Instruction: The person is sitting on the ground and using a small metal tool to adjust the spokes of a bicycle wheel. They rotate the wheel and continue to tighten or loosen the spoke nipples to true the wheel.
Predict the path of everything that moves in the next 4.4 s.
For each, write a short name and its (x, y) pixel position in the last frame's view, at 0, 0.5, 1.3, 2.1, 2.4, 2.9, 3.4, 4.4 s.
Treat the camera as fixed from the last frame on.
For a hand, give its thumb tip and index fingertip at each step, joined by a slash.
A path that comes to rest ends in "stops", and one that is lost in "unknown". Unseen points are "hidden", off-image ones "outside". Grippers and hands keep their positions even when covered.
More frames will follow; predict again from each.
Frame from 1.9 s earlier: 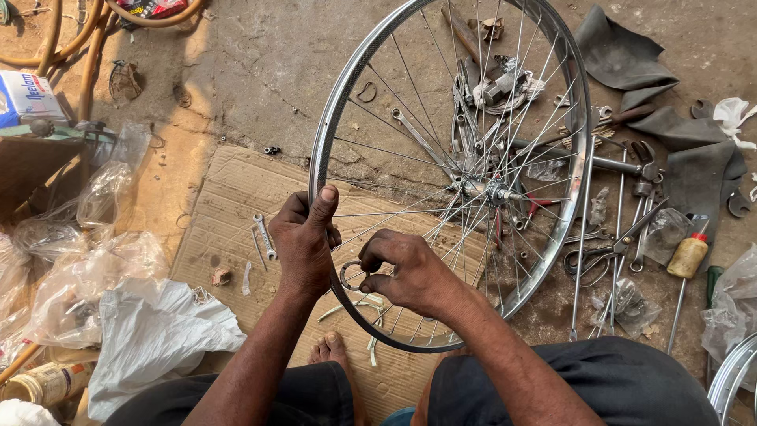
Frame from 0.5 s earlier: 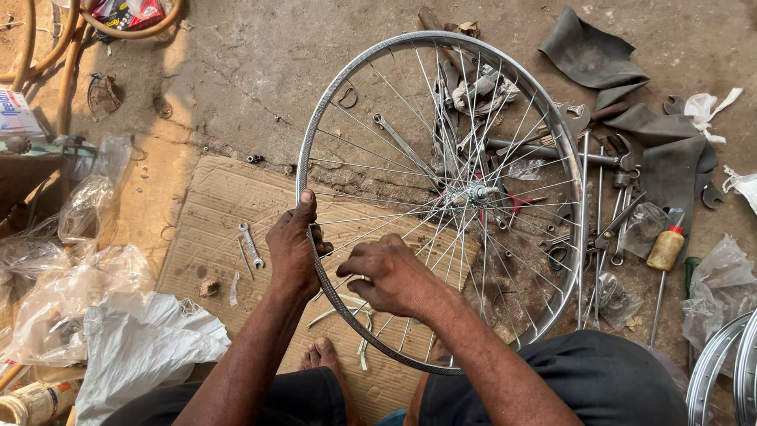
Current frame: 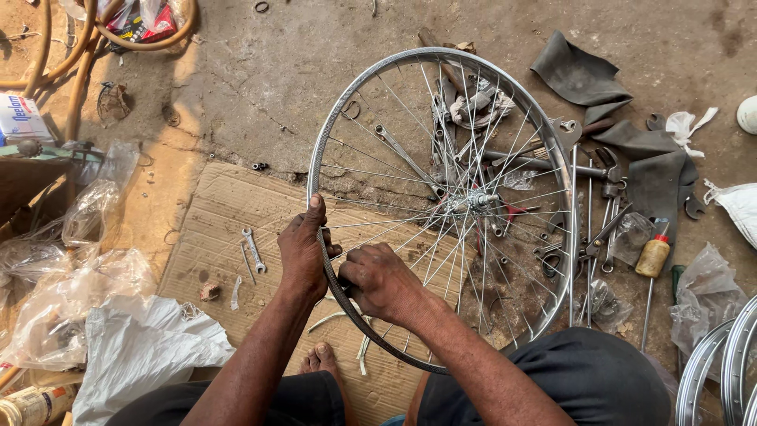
small round metal spoke wrench: (344, 284) hidden hidden (375, 244) (376, 232) (346, 243) (338, 255) (348, 262)
pale strip of tie string: (362, 338) (362, 338) (347, 349) (348, 330) stops
left hand: (315, 199)/(324, 221) (320, 191)/(328, 212) (329, 189)/(340, 214) (334, 187)/(345, 208) (332, 185)/(344, 207) (323, 193)/(335, 211) (313, 203)/(325, 219) (322, 213)/(333, 226)
right hand: (353, 286)/(353, 283) (347, 309)/(345, 307) (347, 352)/(349, 334) (381, 246)/(375, 236) (375, 247)/(378, 236) (355, 250)/(346, 239) (341, 262)/(337, 253) (361, 278)/(343, 256)

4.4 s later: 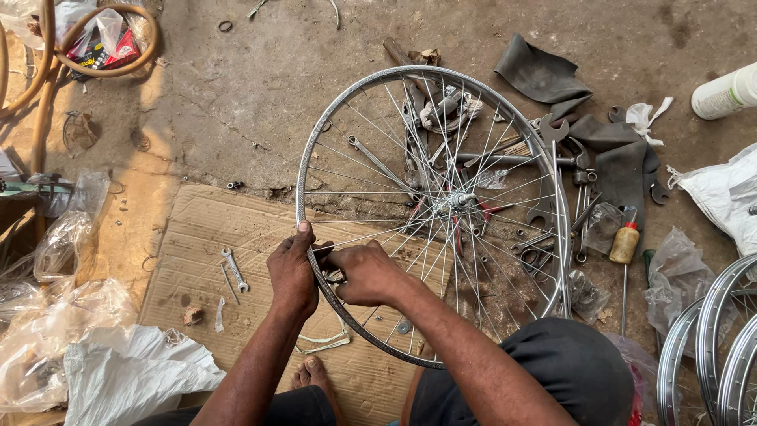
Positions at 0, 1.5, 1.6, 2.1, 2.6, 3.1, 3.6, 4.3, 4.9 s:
silver spoked bicycle wheel: (435, 214) (434, 212) (434, 213) (434, 211) (439, 234) (438, 234) (458, 185) (694, 338) (607, 292)
small round metal spoke wrench: (332, 273) (330, 273) (335, 277) (349, 259) (347, 300) (343, 290) (373, 259) (500, 321) (437, 307)
left hand: (302, 227)/(315, 239) (300, 225)/(312, 237) (301, 223)/(312, 236) (309, 224)/(318, 236) (325, 218)/(329, 236) (342, 221)/(330, 232) (363, 182)/(350, 182) (525, 251)/(511, 235) (451, 233)/(442, 230)
right hand: (346, 288)/(327, 267) (336, 284)/(327, 270) (341, 290)/(337, 278) (355, 262)/(351, 255) (344, 310)/(342, 299) (352, 295)/(353, 285) (368, 275)/(367, 256) (507, 330)/(499, 318) (452, 316)/(444, 299)

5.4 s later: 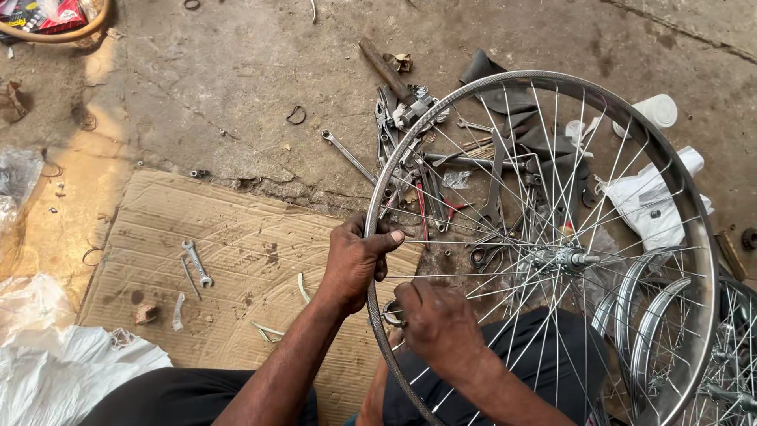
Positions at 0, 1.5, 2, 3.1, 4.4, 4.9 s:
silver spoked bicycle wheel: (544, 260) (541, 264) (537, 260) (527, 270) (524, 265) (523, 264)
small round metal spoke wrench: (394, 314) (387, 332) (391, 329) (399, 326) (420, 281) (382, 297)
left hand: (398, 235)/(387, 233) (386, 234)/(374, 205) (388, 231)/(375, 205) (387, 235)/(374, 214) (385, 237)/(371, 203) (378, 238)/(367, 203)
right hand: (402, 314)/(405, 299) (395, 355)/(381, 309) (398, 348)/(386, 308) (407, 342)/(403, 317) (426, 294)/(428, 276) (386, 316)/(382, 297)

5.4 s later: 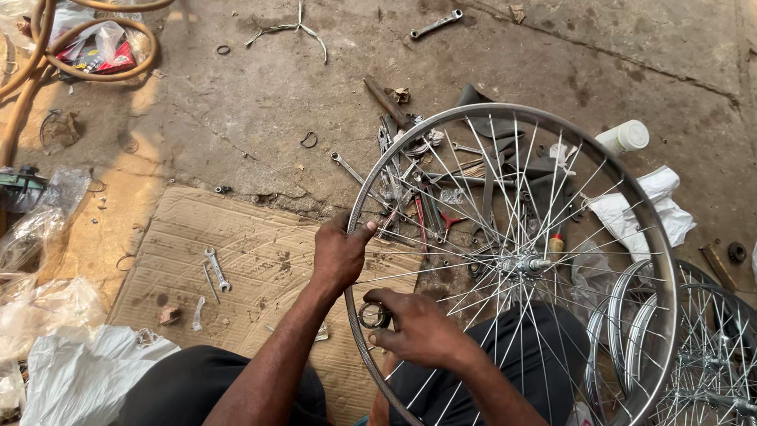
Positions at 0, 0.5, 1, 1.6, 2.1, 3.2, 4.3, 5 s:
silver spoked bicycle wheel: (515, 270) (528, 274) (532, 279) (524, 277) (523, 278) (520, 277) (515, 281) (507, 284)
small round metal spoke wrench: (373, 315) (377, 324) (378, 333) (418, 289) (400, 323) (379, 326) (374, 294) (369, 333)
left hand: (374, 220)/(360, 210) (379, 233)/(371, 219) (383, 239)/(372, 224) (390, 233)/(382, 230) (390, 233)/(381, 228) (385, 235)/(375, 226) (386, 233)/(368, 236) (376, 225)/(365, 216)
right hand: (374, 336)/(374, 313) (385, 346)/(377, 312) (384, 347)/(379, 322) (415, 309)/(421, 292) (411, 337)/(404, 322) (378, 349)/(380, 323) (371, 306)/(376, 295) (377, 346)/(369, 323)

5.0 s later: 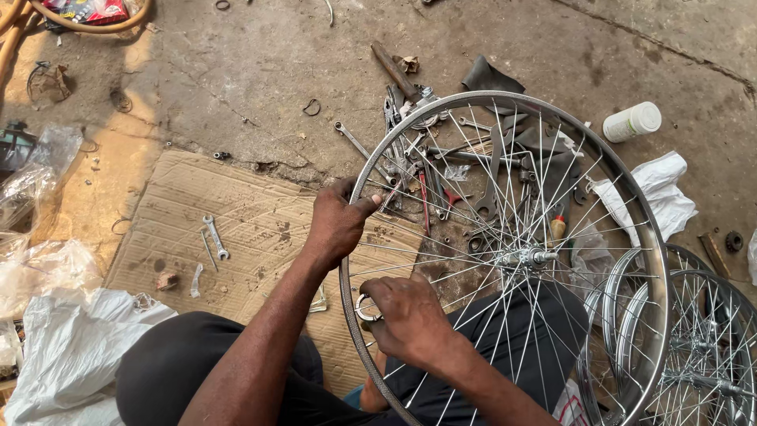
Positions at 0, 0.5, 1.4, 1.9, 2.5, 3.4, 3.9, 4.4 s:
silver spoked bicycle wheel: (509, 263) (512, 262) (507, 265) (504, 268) (509, 264) (512, 255) (612, 227) (428, 201)
small round metal spoke wrench: (368, 306) (363, 309) (376, 278) (361, 290) (357, 290) (358, 282) (375, 285) hidden
left hand: (379, 198)/(367, 189) (380, 200)/(367, 187) (371, 205)/(360, 192) (369, 210)/(357, 206) (365, 214)/(353, 200) (367, 212)/(354, 187) (396, 182)/(380, 109) (388, 149)/(392, 96)
right hand: (375, 319)/(369, 296) (381, 308)/(374, 300) (379, 294)/(379, 280) (362, 306)/(361, 287) (362, 314)/(360, 290) (362, 300)/(361, 290) (382, 314)/(382, 302) (329, 222)/(330, 209)

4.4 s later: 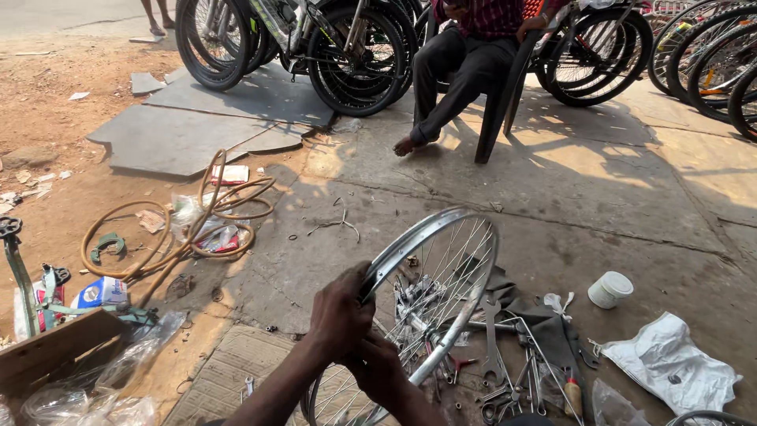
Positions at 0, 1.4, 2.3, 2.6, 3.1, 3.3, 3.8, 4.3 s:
silver spoked bicycle wheel: (405, 329) (393, 323) (428, 328) (414, 334) (390, 332) (381, 330) (376, 325) (368, 324)
small round metal spoke wrench: hidden (364, 338) hidden hidden hidden (358, 364) (319, 377) (301, 371)
left hand: (373, 292)/(373, 259) (354, 279)/(364, 271) (436, 299)/(442, 286) (409, 298)/(418, 287) (372, 284)/(378, 273) (378, 302)/(355, 277) (341, 317)/(329, 280) (324, 320)/(315, 287)
right hand: (335, 355)/(336, 342) (365, 351)/(363, 335) (457, 370)/(444, 353) (401, 364)/(403, 358) (373, 382)/(373, 364) (347, 385)/(354, 353) (316, 394)/(316, 364) (308, 391)/(308, 370)

